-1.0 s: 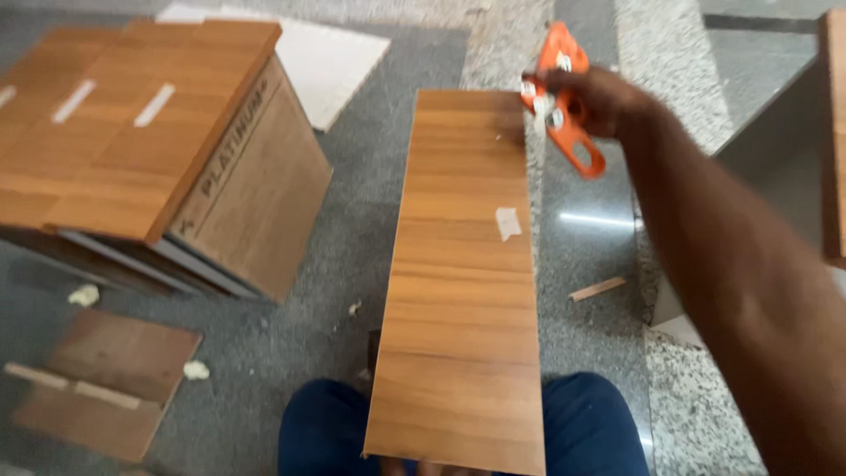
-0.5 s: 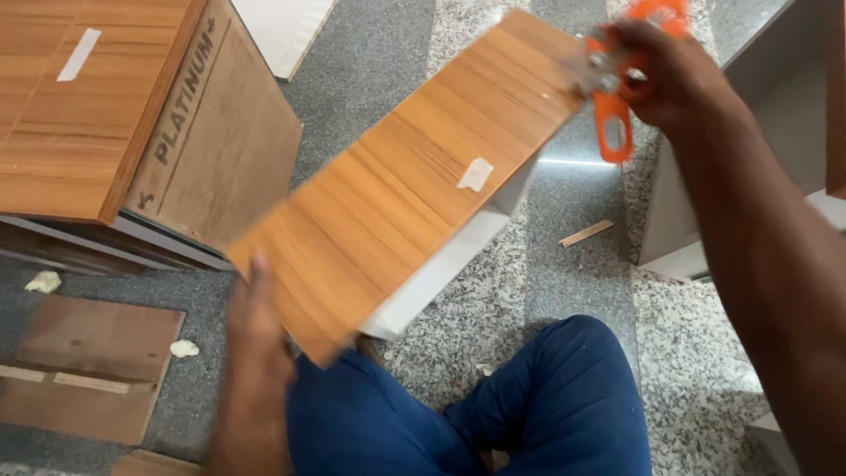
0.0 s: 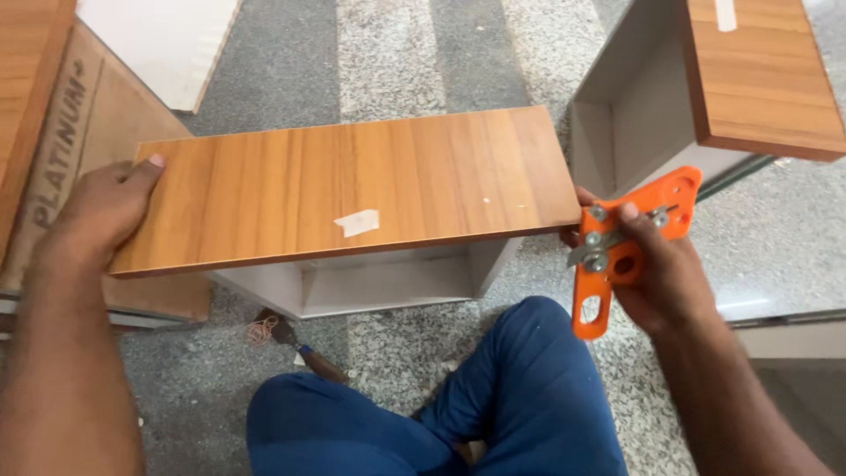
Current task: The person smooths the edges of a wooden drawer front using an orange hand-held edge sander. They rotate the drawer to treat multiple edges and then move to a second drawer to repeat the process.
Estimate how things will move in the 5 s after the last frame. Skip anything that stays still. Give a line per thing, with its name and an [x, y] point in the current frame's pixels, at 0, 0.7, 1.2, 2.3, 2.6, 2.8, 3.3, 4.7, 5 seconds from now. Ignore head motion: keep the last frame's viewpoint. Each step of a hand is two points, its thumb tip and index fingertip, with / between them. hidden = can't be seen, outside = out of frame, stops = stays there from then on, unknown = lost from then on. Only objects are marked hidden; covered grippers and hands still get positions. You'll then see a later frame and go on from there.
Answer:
drawer with wood-grain front and small tape patch: [354, 198] [339, 208] [326, 206] [314, 203] [314, 203] [315, 202] [350, 222] stops
orange hand-held edge sander: [624, 238] [565, 91] [558, 94] [584, 170] [591, 199] [598, 224] [570, 355] [564, 360] [571, 349]
left hand: [163, 160]/[144, 162] [496, 126]/[473, 111] [500, 119]/[472, 105] [501, 112]/[469, 101] [500, 111]/[466, 98] [500, 111]/[467, 99] [538, 256]/[537, 193] [577, 245]/[521, 165] [429, 225]/[363, 169]
right hand: [632, 200]/[597, 188] [542, 113]/[553, 108] [540, 112]/[547, 96] [573, 186]/[569, 158] [579, 211]/[571, 184] [584, 253]/[566, 226] [560, 372]/[548, 352] [549, 375]/[538, 358] [553, 367]/[545, 353]

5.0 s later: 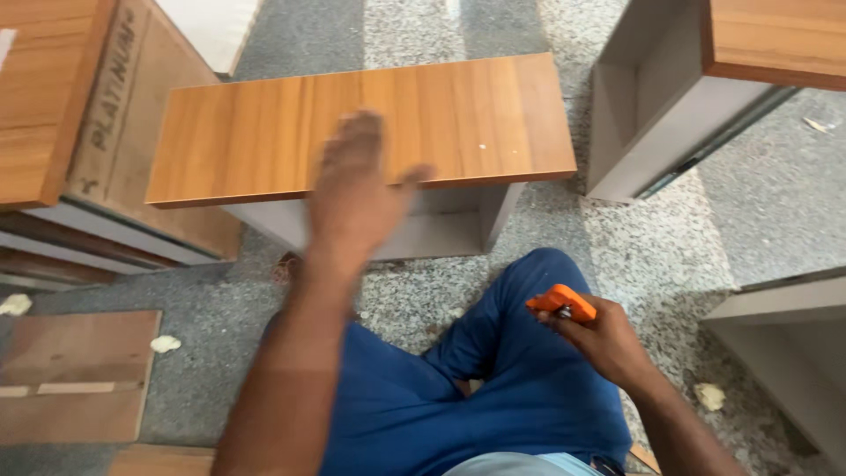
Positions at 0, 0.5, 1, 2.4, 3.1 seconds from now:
orange hand-held edge sander: [563, 304] [620, 184] [528, 65] [555, 58] [557, 51]
left hand: [426, 169]/[367, 116] [499, 189]/[446, 129] [464, 145]/[463, 129] [494, 159]/[489, 132] [486, 181]/[524, 136]
right hand: [543, 320]/[538, 309] [619, 172]/[602, 157] [537, 9]/[510, 26] [598, 1]/[560, 17] [597, 0]/[559, 14]

